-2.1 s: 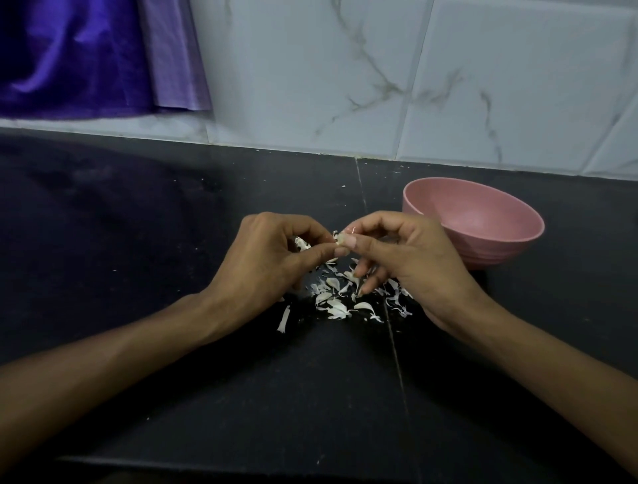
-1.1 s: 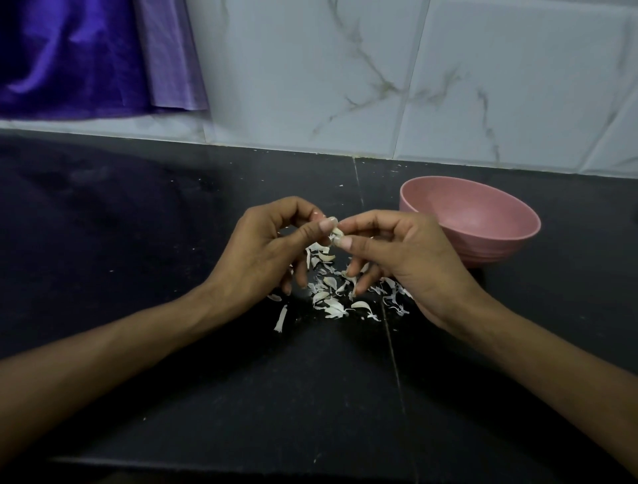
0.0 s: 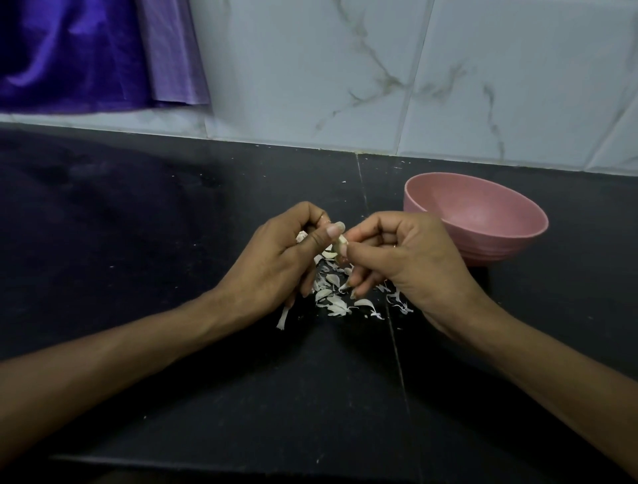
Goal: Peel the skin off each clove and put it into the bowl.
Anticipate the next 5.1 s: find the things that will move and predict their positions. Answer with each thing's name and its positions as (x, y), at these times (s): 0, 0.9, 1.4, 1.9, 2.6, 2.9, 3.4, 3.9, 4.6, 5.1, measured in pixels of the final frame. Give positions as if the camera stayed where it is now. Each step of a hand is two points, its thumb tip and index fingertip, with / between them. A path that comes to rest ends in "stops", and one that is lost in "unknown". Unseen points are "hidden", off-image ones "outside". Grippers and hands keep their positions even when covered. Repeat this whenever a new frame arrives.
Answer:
small garlic clove: (340, 242) (346, 230) (341, 229) (344, 237) (342, 228) (341, 227) (340, 228) (341, 230) (329, 219) (335, 216)
left hand: (343, 220)/(332, 238) (341, 237)/(343, 212) (334, 226)/(332, 231) (339, 226)/(336, 250) (342, 221)/(344, 246) (341, 225)/(343, 244) (340, 223)/(342, 243) (347, 218)/(338, 250) (335, 203)/(320, 240) (337, 206)/(331, 238)
right hand: (340, 250)/(345, 250) (346, 236)/(351, 225) (346, 232)/(341, 228) (346, 236)/(348, 234) (352, 229)/(350, 220) (353, 225)/(349, 217) (353, 223)/(346, 220) (355, 219)/(352, 220) (359, 217)/(359, 218) (362, 229)/(344, 213)

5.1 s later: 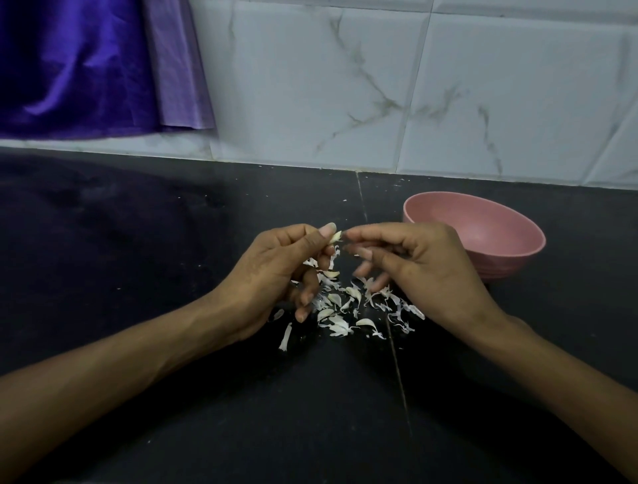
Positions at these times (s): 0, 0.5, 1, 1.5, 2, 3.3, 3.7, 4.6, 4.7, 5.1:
small garlic clove: (335, 237) (341, 241) (346, 245) (346, 242) (345, 242) (341, 247) (344, 257) (348, 247) (350, 250) (361, 245)
left hand: (337, 228)/(331, 259) (340, 232)/(335, 261) (347, 250)/(342, 259) (339, 250)/(344, 253) (334, 242)/(333, 247) (334, 249)/(332, 256) (335, 253)/(338, 258) (324, 253)/(332, 235) (333, 253)/(326, 244) (345, 259)/(320, 261)
right hand: (362, 249)/(344, 233) (358, 243)/(347, 230) (355, 250)/(348, 247) (354, 246)/(348, 239) (356, 249)/(346, 246) (349, 249)/(345, 232) (345, 261)/(346, 233) (348, 252)/(344, 245) (345, 257)/(348, 248) (356, 256)/(350, 235)

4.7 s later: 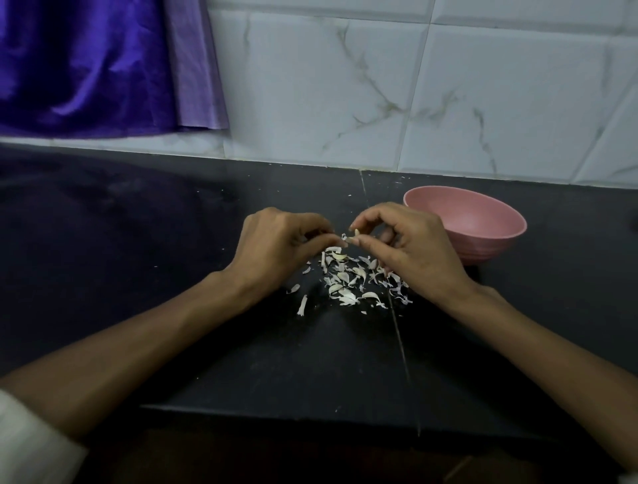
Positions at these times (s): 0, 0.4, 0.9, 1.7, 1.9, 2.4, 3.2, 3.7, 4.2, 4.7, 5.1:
small garlic clove: (357, 234) (367, 228) (478, 205) hidden hidden hidden hidden hidden hidden hidden hidden
garlic clove with thin pointed tip: hidden hidden hidden hidden (360, 274) (363, 259) (365, 250) (356, 248) (362, 241) (361, 238) (357, 241)
left hand: (343, 235)/(336, 229) (353, 240)/(331, 244) (438, 210)/(453, 172) (349, 236)/(313, 253) (349, 241)/(323, 249) (353, 239)/(342, 236) (368, 257)/(362, 246) (356, 238)/(354, 240) (357, 233)/(351, 244) (356, 236)/(348, 235) (357, 231)/(345, 232)
right hand: (353, 239)/(355, 231) (362, 238)/(357, 220) (480, 185)/(469, 180) (362, 263)/(357, 263) (359, 273)/(357, 272) (362, 259)/(362, 261) (366, 256)/(370, 240) (355, 253)/(355, 236) (359, 249)/(355, 238) (359, 248)/(356, 237) (361, 251)/(350, 243)

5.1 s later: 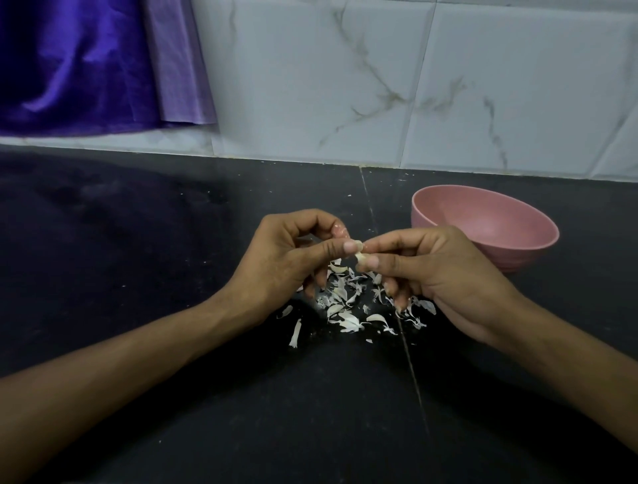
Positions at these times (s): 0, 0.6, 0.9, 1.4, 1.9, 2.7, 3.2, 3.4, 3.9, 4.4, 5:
garlic clove with thin pointed tip: (360, 255) (362, 242) (365, 241) (365, 249) (364, 248) (356, 251) (359, 255) (357, 257) (355, 261) (365, 252) (357, 256)
left hand: (359, 243)/(345, 244) (358, 241)/(350, 247) (357, 249)/(342, 237) (354, 241)/(355, 239) (353, 247)/(350, 243) (360, 259)/(357, 253) (365, 262)/(364, 254) (366, 266)/(359, 259) (364, 275)/(358, 266) (362, 260)/(358, 263) (351, 247)/(349, 270)
right hand: (365, 268)/(352, 257) (365, 258)/(345, 256) (370, 251)/(356, 245) (366, 258)/(360, 246) (362, 260)/(362, 246) (366, 252)/(353, 260) (366, 258)/(357, 260) (365, 257)/(353, 261) (357, 265)/(356, 261) (367, 257)/(359, 255) (363, 256)/(363, 252)

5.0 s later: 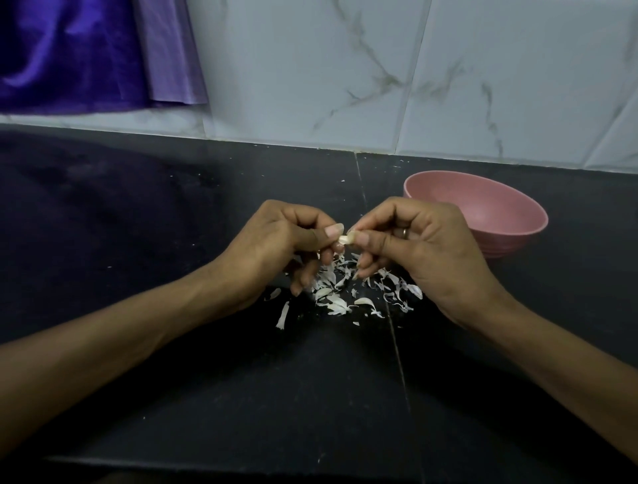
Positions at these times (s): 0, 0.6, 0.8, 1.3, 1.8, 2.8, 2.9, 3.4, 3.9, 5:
garlic clove with thin pointed tip: (346, 239) (353, 226) (351, 227) (349, 239) (347, 238) (347, 235) (354, 223) (357, 223) (338, 242) (336, 250)
left hand: (341, 230)/(337, 253) (345, 230)/(343, 228) (343, 226)/(339, 226) (345, 231)/(336, 227) (345, 223)/(336, 226) (340, 218)/(334, 228) (346, 224)/(338, 233) (343, 222)/(327, 221) (319, 222)/(321, 223) (324, 223)/(332, 215)
right hand: (351, 239)/(352, 235) (358, 231)/(352, 226) (355, 238)/(349, 227) (351, 248)/(342, 235) (349, 247)/(338, 243) (347, 241)/(330, 240) (354, 233)/(337, 234) (362, 227)/(346, 229) (354, 241)/(343, 235) (349, 238)/(346, 243)

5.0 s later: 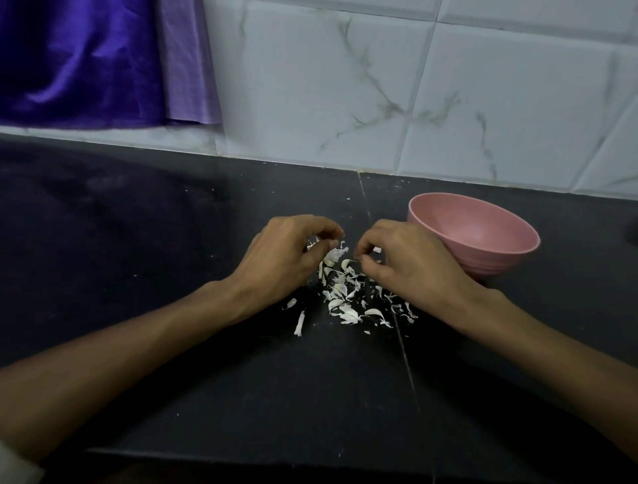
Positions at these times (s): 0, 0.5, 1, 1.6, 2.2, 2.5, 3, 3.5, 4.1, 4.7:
garlic clove with thin pointed tip: (346, 264) (348, 264) (358, 258) (358, 258) (357, 250) (356, 254) (354, 255) (352, 260) (357, 249) (357, 251)
left hand: (336, 239)/(343, 232) (333, 245)/(343, 243) (357, 258)/(352, 245) (364, 268)/(355, 257) (358, 260)/(350, 249) (358, 264)/(354, 254) (359, 265)/(350, 260) (355, 268)/(351, 263) (363, 262)/(355, 256) (363, 264)/(354, 257)
right hand: (359, 253)/(355, 258) (349, 261)/(340, 256) (356, 263)/(353, 256) (363, 263)/(358, 241) (370, 260)/(360, 258) (368, 255)/(360, 257) (365, 260)/(356, 258) (358, 262)/(354, 262) (363, 251)/(359, 253) (370, 244)/(357, 246)

